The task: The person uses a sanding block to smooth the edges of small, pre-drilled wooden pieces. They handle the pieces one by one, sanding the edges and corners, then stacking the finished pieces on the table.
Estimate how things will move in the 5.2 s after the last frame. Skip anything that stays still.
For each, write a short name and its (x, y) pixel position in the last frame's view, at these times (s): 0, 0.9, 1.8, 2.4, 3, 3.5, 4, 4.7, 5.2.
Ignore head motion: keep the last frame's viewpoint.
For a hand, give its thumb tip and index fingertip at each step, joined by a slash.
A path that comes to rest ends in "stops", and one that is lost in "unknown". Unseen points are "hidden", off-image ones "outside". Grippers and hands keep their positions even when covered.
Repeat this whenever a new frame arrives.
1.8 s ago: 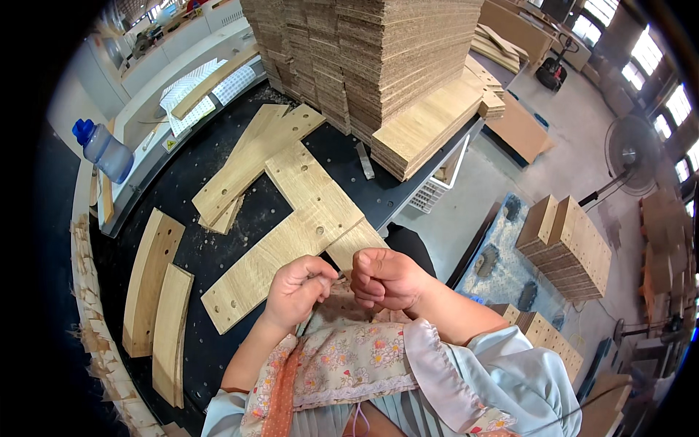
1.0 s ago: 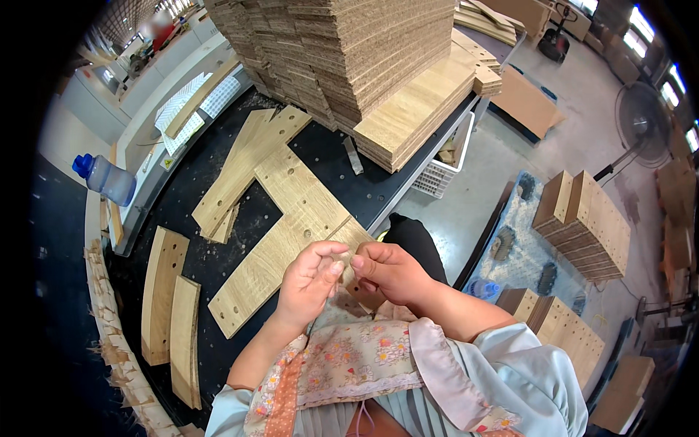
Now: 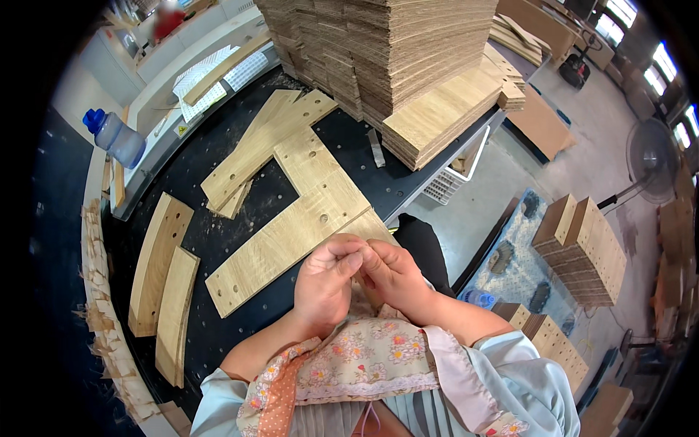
thin metal scraper blade: (376, 147) (376, 147) (376, 147) (376, 147) (376, 147) (376, 147) (373, 163) (398, 207) (406, 201)
left hand: (355, 259)/(358, 252) (320, 260)/(327, 276) (323, 258)/(330, 261) (349, 285)/(350, 269) (252, 240)/(256, 229) (301, 281)/(272, 233) (301, 279)/(277, 230) (297, 275)/(292, 226) (327, 259)/(313, 207)
right hand: (360, 251)/(357, 273) (348, 257)/(353, 277) (329, 267)/(330, 288) (315, 302)/(306, 271) (405, 221)/(414, 221) (382, 183)/(375, 163) (394, 186)/(384, 173) (412, 224)/(413, 210) (419, 217)/(411, 210)

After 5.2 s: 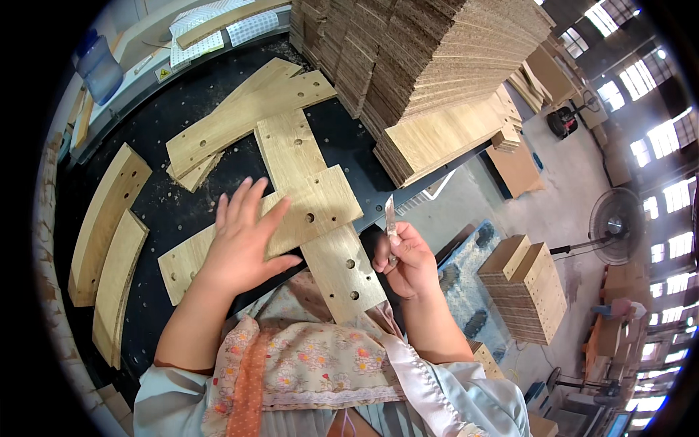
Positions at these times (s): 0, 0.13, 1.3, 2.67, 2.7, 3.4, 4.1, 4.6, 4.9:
thin metal scraper blade: (390, 222) (389, 224) (354, 205) (366, 220) (365, 231) (361, 220) (358, 217) (355, 230) (352, 232)
pre-drilled light wooden board: (260, 232) (258, 233) (255, 233) (278, 212) (278, 212) (263, 225) (259, 227) stops
left hand: (289, 262)/(286, 203) (317, 242)/(321, 196) (326, 233)/(335, 194) (315, 241)/(332, 195) (315, 241)/(331, 194) (319, 242)/(333, 202) (321, 241)/(336, 202) (326, 242)/(339, 203) (327, 241)/(339, 204)
right hand: (395, 238)/(388, 229) (397, 240)/(388, 232) (369, 210)/(367, 205) (362, 233)/(366, 227) (364, 237)/(368, 232) (380, 228)/(370, 221) (379, 224)/(366, 213) (379, 237)/(368, 229) (377, 239)/(364, 231)

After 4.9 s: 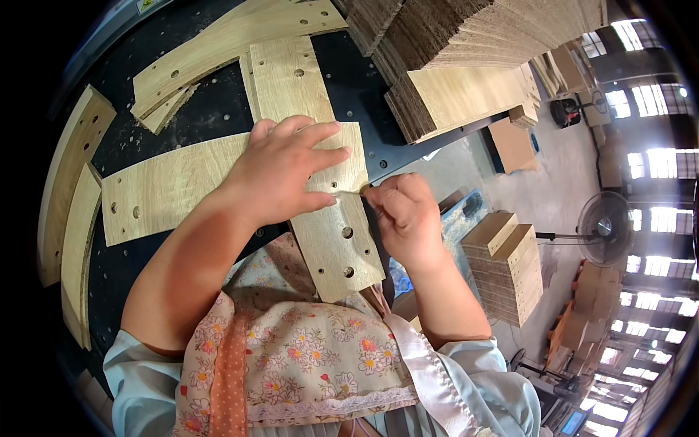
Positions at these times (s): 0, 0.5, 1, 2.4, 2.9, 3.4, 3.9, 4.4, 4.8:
thin metal scraper blade: (356, 193) (369, 178) (362, 189) (367, 180) (363, 194) (368, 184) (357, 191) (362, 186) (366, 170)
right hand: (381, 204)/(368, 193) (389, 197)/(381, 186) (382, 202)/(376, 193) (386, 198)/(380, 190) (380, 205)/(376, 199) (385, 200)/(380, 194) (379, 201)/(374, 196) (379, 199)/(376, 195) (383, 184)/(381, 180)

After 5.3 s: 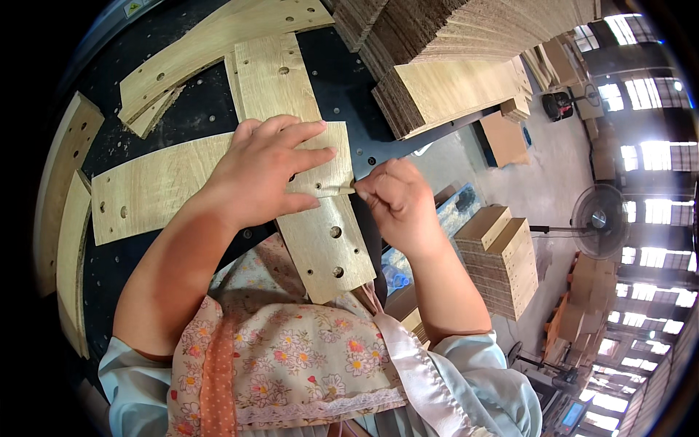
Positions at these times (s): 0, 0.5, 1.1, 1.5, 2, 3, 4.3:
right hand: (368, 190)/(359, 186) (374, 186)/(366, 180) (376, 191)/(367, 185) (378, 190)/(367, 183) (375, 202)/(366, 196) (371, 204)/(365, 199) (358, 207)/(359, 203)

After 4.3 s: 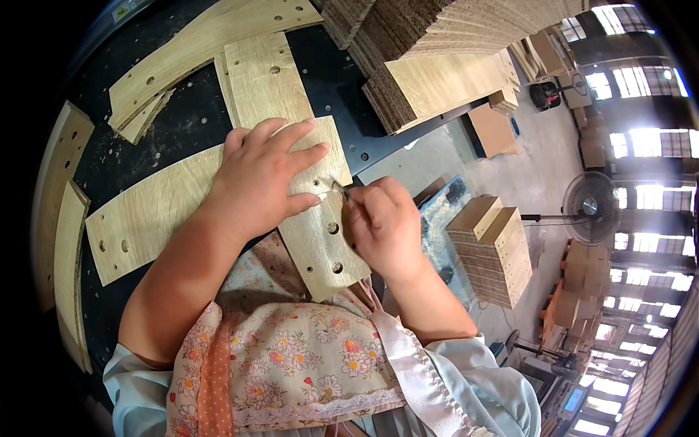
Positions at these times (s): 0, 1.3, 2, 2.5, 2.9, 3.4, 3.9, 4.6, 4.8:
thin metal scraper blade: (340, 189) (343, 180) (365, 171) (350, 178) (363, 163) (347, 171) (372, 153) (337, 128) (336, 129)
right hand: (354, 202)/(355, 198) (355, 193)/(357, 187) (361, 190)/(369, 186) (351, 192)/(360, 188) (359, 182)/(370, 179) (353, 185)/(362, 180) (370, 168)/(377, 166) (323, 161)/(336, 178) (343, 144)/(337, 173)

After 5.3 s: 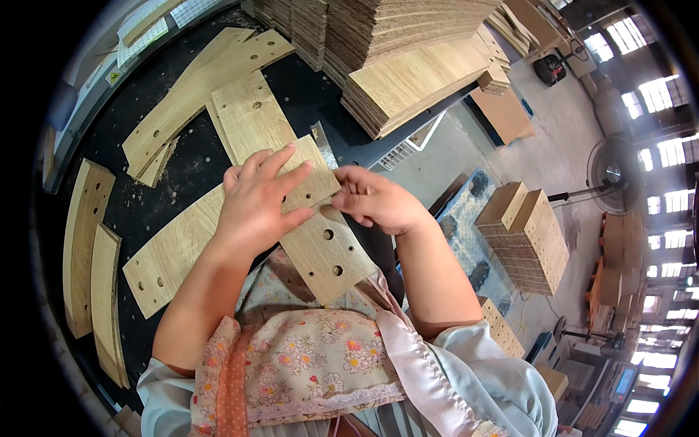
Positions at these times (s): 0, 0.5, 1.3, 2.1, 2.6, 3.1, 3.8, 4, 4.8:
right hand: (332, 189)/(330, 190) (327, 200)/(327, 184) (333, 188)/(335, 187) (325, 194)/(332, 195) (328, 165)/(340, 183) (327, 183)/(332, 193) (323, 207)/(332, 196) (326, 174)/(336, 185) (325, 212)/(333, 201)

